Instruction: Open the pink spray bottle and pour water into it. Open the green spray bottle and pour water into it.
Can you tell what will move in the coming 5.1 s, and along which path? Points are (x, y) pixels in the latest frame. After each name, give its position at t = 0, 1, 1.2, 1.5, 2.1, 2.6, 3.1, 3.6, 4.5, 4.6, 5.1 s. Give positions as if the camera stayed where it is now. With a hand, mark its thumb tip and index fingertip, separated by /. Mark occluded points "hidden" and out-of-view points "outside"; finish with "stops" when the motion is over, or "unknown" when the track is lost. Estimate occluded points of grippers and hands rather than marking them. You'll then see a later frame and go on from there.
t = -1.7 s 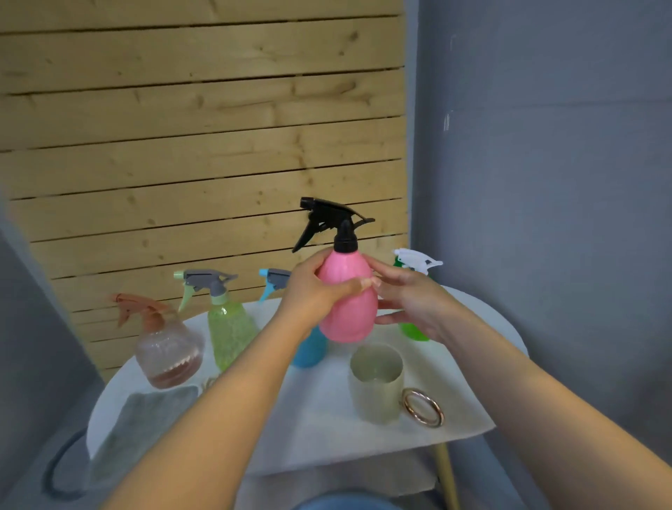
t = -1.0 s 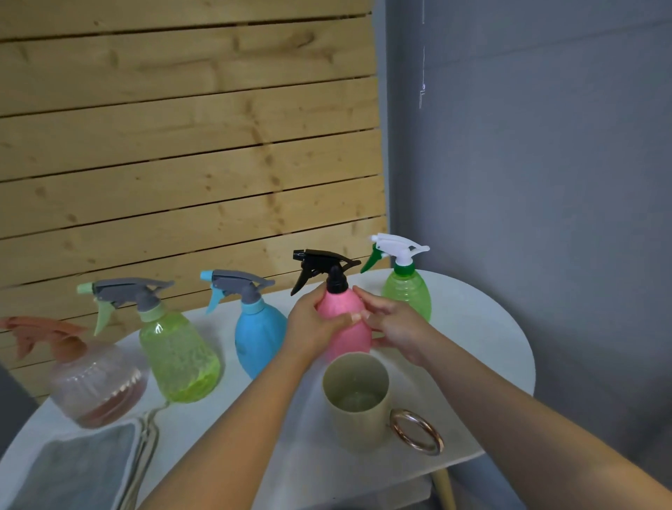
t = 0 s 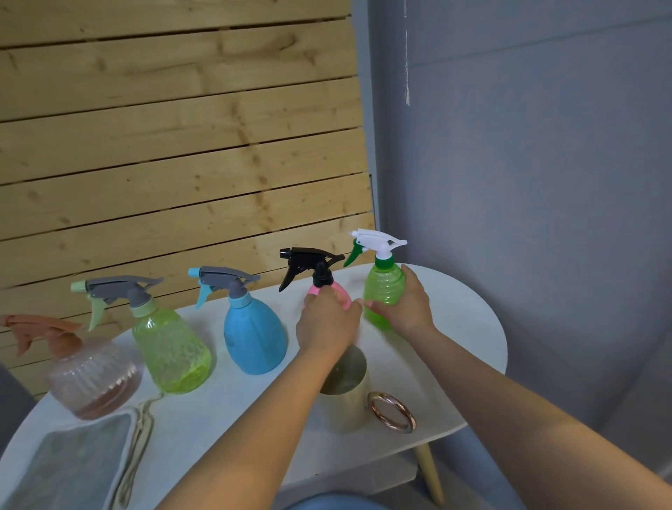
green ribbed bottle: (383, 292) outside outside outside outside outside outside outside outside outside outside
white and green spray head: (376, 243) (307, 298) (205, 419) (170, 464) (217, 405) (152, 400) (34, 397) (254, 418) (267, 402) stops
left hand: (355, 294)/(342, 296) (258, 408)/(290, 377) (211, 475)/(270, 440) (197, 502)/(229, 468) (209, 466)/(225, 444) (180, 441)/(182, 409) (66, 420)/(81, 401) (220, 440)/(226, 408) outside/(273, 431) outside/(274, 437) outside/(245, 441)
right hand: (363, 300)/(393, 271) (309, 482)/(296, 414) outside outside outside/(217, 503) outside/(265, 464) outside/(317, 448) outside/(305, 439) outside/(281, 433) outside/(268, 443) (361, 402)/(367, 369)

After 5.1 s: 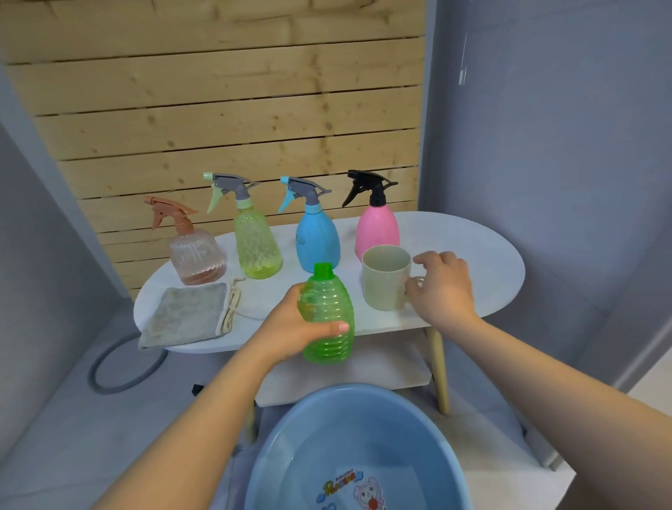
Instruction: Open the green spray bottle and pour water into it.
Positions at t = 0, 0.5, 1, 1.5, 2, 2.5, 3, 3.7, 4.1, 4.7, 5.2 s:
green ribbed bottle: (327, 314) (326, 312) (292, 378) (274, 441) (303, 456) (312, 465) (310, 472) (327, 467) (326, 464) stops
beige mug with copper ring handle: (385, 277) (384, 281) (362, 347) (352, 424) (358, 457) (362, 465) (351, 441) (348, 415) (348, 410) (347, 404) (346, 401)
left hand: (348, 326)/(323, 287) (345, 324)/(323, 285) (305, 406)/(296, 337) (280, 470)/(282, 405) (321, 481)/(299, 434) (328, 490)/(303, 439) (326, 497)/(303, 446) (341, 490)/(321, 440) (341, 487)/(321, 440) stops
right hand: (408, 274)/(413, 257) (416, 281)/(415, 296) (398, 315)/(407, 335) (356, 393)/(382, 404) (367, 445)/(357, 450) (383, 496)/(372, 483) (374, 432)/(386, 442) (365, 412)/(379, 423) (363, 408)/(376, 419) (362, 403)/(377, 414) (360, 404)/(374, 414)

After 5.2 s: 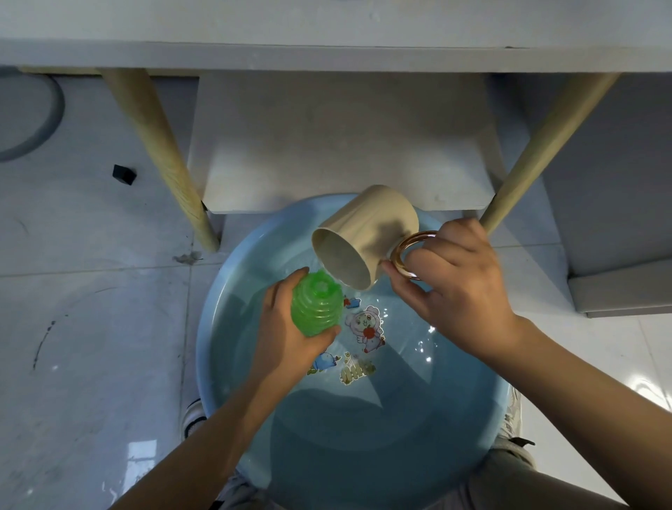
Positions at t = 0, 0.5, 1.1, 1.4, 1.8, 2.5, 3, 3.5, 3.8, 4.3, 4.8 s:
green ribbed bottle: (317, 303) (317, 305) (318, 306) (314, 309) (305, 308) (299, 307) (310, 307) stops
beige mug with copper ring handle: (364, 237) (357, 233) (348, 237) (370, 243) (375, 282) (356, 266) (355, 246) (352, 242) (350, 238) (348, 233) (342, 236)
left hand: (337, 331)/(310, 270) (338, 332)/(312, 273) (340, 330)/(314, 280) (335, 334)/(307, 274) (329, 331)/(293, 276) (325, 326)/(286, 271) (337, 326)/(303, 270) (339, 325)/(307, 269) (340, 325)/(306, 268) (340, 325)/(306, 269) (341, 328)/(310, 279)
right hand: (392, 245)/(415, 264) (380, 250)/(408, 272) (381, 257)/(404, 278) (389, 248)/(403, 264) (410, 319)/(398, 313) (389, 262)/(412, 282) (389, 249)/(409, 266) (381, 247)/(403, 264) (381, 246)/(405, 263) (375, 249)/(402, 270) (371, 253)/(399, 277)

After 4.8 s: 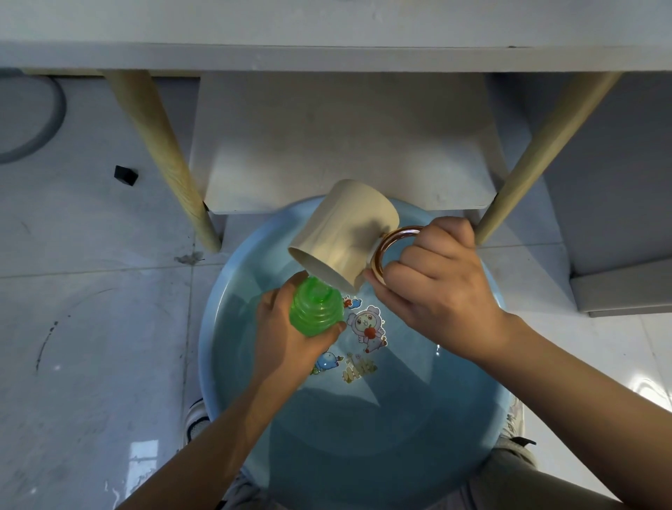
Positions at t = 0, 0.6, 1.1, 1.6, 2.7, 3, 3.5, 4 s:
beige mug with copper ring handle: (343, 236) (337, 238) (364, 241) (372, 288) (354, 247) (350, 243) (348, 238) (343, 237)
left hand: (343, 328)/(311, 278) (348, 322)/(315, 286) (339, 326)/(307, 273) (333, 325)/(298, 274) (336, 323)/(300, 271) (338, 325)/(303, 271) stops
right hand: (373, 253)/(401, 277) (371, 255)/(395, 279) (392, 242)/(408, 259) (405, 319)/(394, 314) (387, 250)/(409, 268) (381, 247)/(401, 264) (377, 245)/(403, 267) (372, 251)/(401, 276)

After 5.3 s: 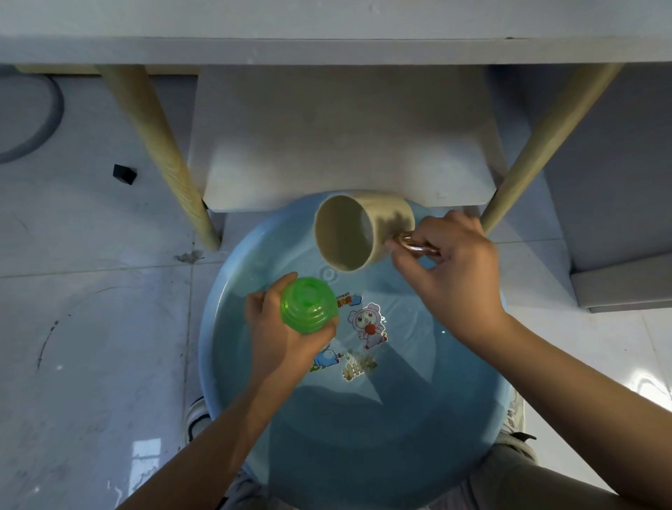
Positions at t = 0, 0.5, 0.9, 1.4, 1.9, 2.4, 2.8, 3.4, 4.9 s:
beige mug with copper ring handle: (361, 231) (383, 275) (359, 292) (360, 256) (351, 248) (349, 244) (346, 242) (341, 240) (351, 224)
left hand: (335, 324)/(298, 274) (335, 318)/(297, 274) (333, 317)/(295, 272) (335, 320)/(300, 277) (339, 321)/(307, 278) stops
right hand: (395, 234)/(412, 254) (406, 299)/(406, 296) (379, 295)/(388, 302) (400, 254)/(429, 276) (383, 250)/(406, 266) (380, 248)/(404, 267) (377, 248)/(403, 269) (371, 254)/(400, 277) (383, 238)/(402, 258)

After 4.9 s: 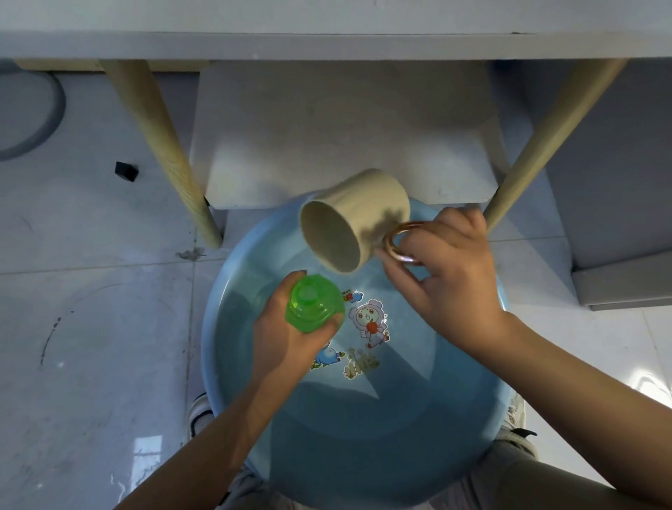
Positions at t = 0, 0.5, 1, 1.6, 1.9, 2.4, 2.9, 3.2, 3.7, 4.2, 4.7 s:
green ribbed bottle: (314, 303) (311, 302) (301, 293) (218, 342) hidden hidden hidden hidden hidden hidden hidden
beige mug with copper ring handle: (354, 220) (389, 277) (367, 266) (389, 289) (443, 163) outside outside outside outside stops
left hand: (341, 317)/(312, 276) (337, 316)/(304, 271) (332, 307)/(296, 265) (278, 437)/(252, 210) unknown
right hand: (385, 234)/(404, 254) (420, 291)/(415, 296) (393, 273)/(393, 287) (393, 250)/(461, 261) unknown

